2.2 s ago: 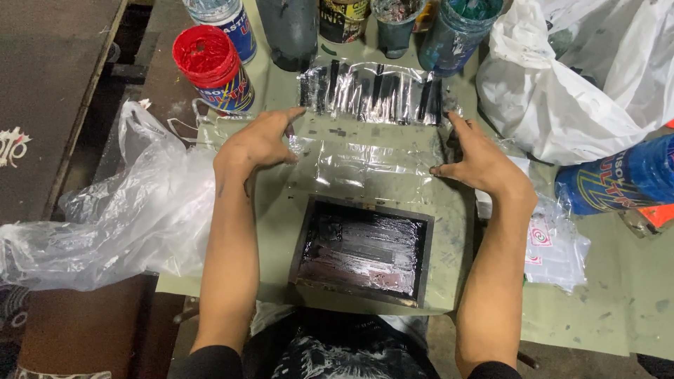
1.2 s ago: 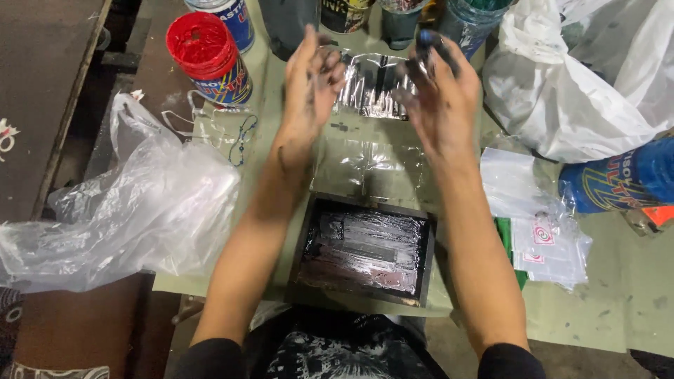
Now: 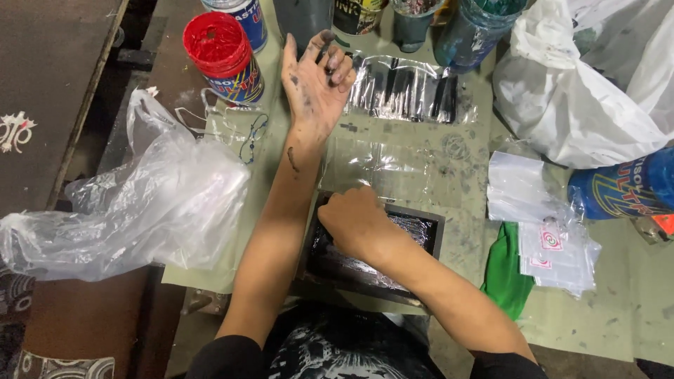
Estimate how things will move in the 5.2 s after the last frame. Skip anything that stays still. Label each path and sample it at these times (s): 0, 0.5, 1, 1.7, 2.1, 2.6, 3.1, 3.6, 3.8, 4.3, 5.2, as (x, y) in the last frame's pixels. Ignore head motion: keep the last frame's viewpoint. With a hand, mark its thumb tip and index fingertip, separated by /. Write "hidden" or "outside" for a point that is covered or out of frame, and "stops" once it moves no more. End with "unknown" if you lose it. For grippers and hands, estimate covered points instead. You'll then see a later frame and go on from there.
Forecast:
black ink-covered screen printing frame: (371, 249) (371, 249) (371, 249) (373, 251) (399, 243) (389, 143) (410, 135) (382, 131) (336, 142) (308, 147) (296, 153)
small black squeegee: (372, 176) (406, 128) (434, 79) (458, 79) (461, 81) (523, 50) (484, 60) (459, 74) (401, 82) (360, 89) (341, 100)
left hand: (289, 37)/(327, 41) (314, 35)/(344, 47) (398, 154)/(401, 156) (399, 220)/(397, 213) (402, 202)/(405, 194) (352, 107)/(343, 98) (366, 88)/(362, 110) (337, 97)/(344, 95) (299, 113)/(294, 110) (269, 117)/(262, 110) (263, 127)/(257, 116)
right hand: (348, 227)/(350, 234) (399, 142)/(392, 121) (440, 76)/(436, 64) (468, 69)/(463, 72) (473, 69)/(460, 84) (528, 64)/(515, 58) (499, 64)/(495, 59) (465, 71)/(462, 64) (408, 83)/(403, 81) (364, 90)/(359, 86) (343, 98)/(342, 98)

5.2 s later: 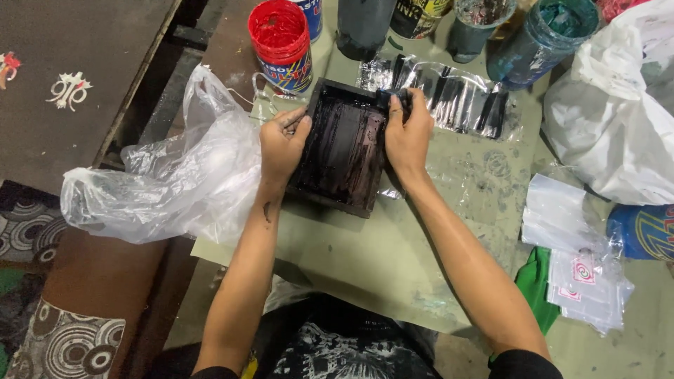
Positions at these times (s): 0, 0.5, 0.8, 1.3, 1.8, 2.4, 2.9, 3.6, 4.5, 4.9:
small black squeegee: (393, 101) (391, 103) (391, 101) (367, 107) (356, 109) (350, 129) (396, 94) (356, 114) (346, 120) hidden
right hand: (396, 100)/(394, 100) (387, 104)/(387, 103) (388, 103)/(388, 99) (360, 105)/(364, 98) (354, 121)/(351, 121) (350, 136)/(345, 137) (391, 89)/(389, 85) (351, 116)/(350, 108) (348, 125)/(347, 126) (347, 158)/(338, 160)

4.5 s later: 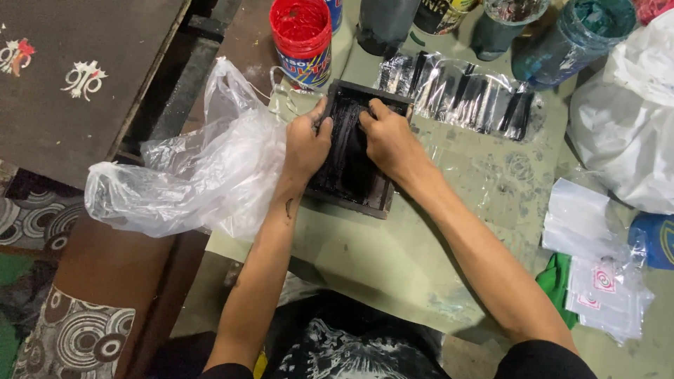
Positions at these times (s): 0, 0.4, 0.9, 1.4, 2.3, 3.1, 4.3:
black ink-covered screen printing frame: (354, 148) (355, 149) (354, 148) (353, 148) (354, 149) (353, 149) (344, 139)
small black squeegee: (365, 119) hidden hidden hidden hidden hidden (440, 117)
left hand: (327, 116)/(325, 96) (328, 117)/(325, 95) (328, 118)/(325, 96) (327, 117)/(325, 94) (328, 117)/(324, 97) (330, 118)/(326, 97) (317, 117)/(309, 92)
right hand: (368, 124)/(366, 125) (365, 158)/(356, 159) (361, 144)/(360, 135) (368, 133)/(364, 131) (360, 164)/(351, 161) (358, 172)/(358, 177) (448, 108)/(446, 106)

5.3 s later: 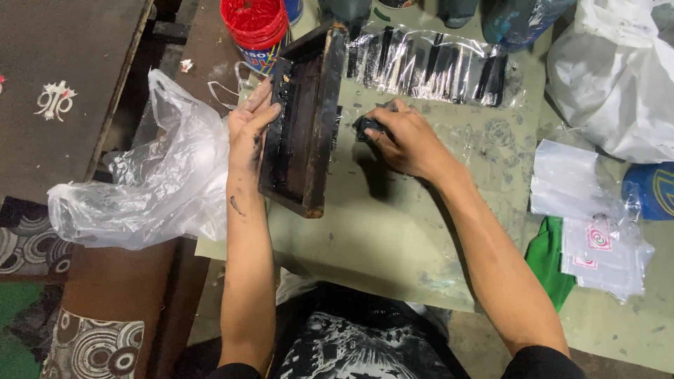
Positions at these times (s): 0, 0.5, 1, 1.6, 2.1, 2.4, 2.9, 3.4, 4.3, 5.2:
black ink-covered screen printing frame: (300, 121) (307, 124) (331, 135) (332, 138) (330, 138) (329, 138) (328, 137) (326, 138) (328, 139) (314, 122)
small black squeegee: (368, 128) (379, 115) (388, 102) (383, 105) (372, 112) (365, 107) (345, 104) (343, 104) hidden (403, 91)
left hand: (283, 105)/(273, 78) (282, 108)/(272, 84) (298, 113)/(289, 88) (299, 116)/(293, 88) (298, 117)/(292, 89) (301, 111)/(291, 89) (295, 110)/(290, 91) (294, 112)/(291, 90) (294, 112)/(293, 92) (278, 107)/(265, 87)
right hand: (371, 135)/(364, 126) (376, 120)/(369, 108) (389, 100)/(383, 95) (381, 104)/(373, 103) (375, 108)/(369, 107) (361, 106)/(359, 102) (336, 105)/(338, 101) (333, 105)/(340, 109) (335, 179)/(326, 178) (400, 85)/(397, 82)

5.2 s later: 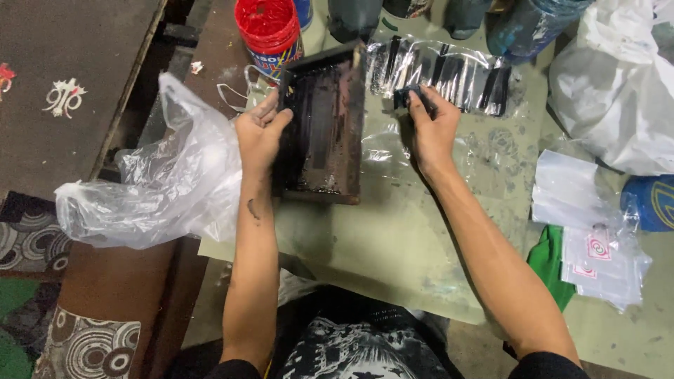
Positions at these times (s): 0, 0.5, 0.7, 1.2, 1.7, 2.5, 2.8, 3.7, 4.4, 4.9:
black ink-covered screen printing frame: (320, 126) (303, 115) (321, 109) (364, 130) (365, 136) (365, 139) stops
small black squeegee: (409, 98) (403, 100) (390, 125) (435, 94) (429, 100) (415, 109) (414, 110) (412, 112) (389, 111) (391, 109)
left hand: (286, 110)/(273, 91) (284, 101)/(277, 74) (299, 95)/(291, 65) (330, 105)/(323, 78) (334, 107)/(329, 84) (339, 114)/(331, 92) (337, 115)/(331, 92) (341, 119)/(326, 94) (331, 110)/(328, 92) (330, 110)/(326, 93)
right hand: (406, 93)/(403, 90) (406, 98)/(397, 95) (396, 131)/(391, 129) (438, 90)/(429, 85) (432, 96)/(420, 95) (414, 102)/(406, 103) (416, 103)/(406, 106) (403, 111)/(398, 112) (383, 110)/(386, 114) (385, 111)/(387, 101)

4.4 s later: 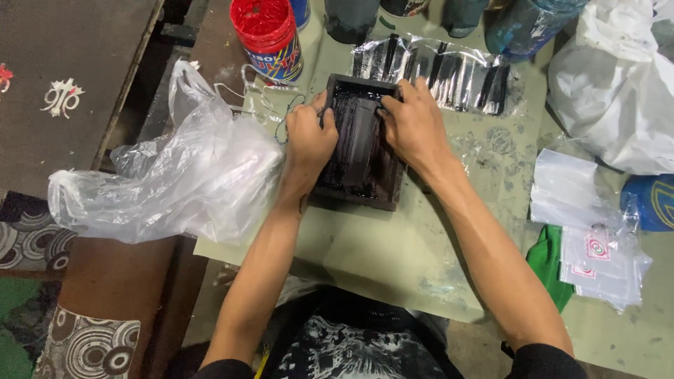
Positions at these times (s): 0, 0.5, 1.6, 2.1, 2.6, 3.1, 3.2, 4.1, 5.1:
small black squeegee: (386, 111) (388, 108) (369, 117) hidden hidden hidden hidden (365, 123) (433, 98)
right hand: (381, 110)/(383, 113) (382, 111)/(385, 101) (364, 123)/(365, 113) (339, 121)/(345, 129) (364, 100)/(380, 116) (364, 150)/(359, 152) (365, 168)/(358, 169) (366, 132)/(363, 132) (428, 91)/(423, 88)

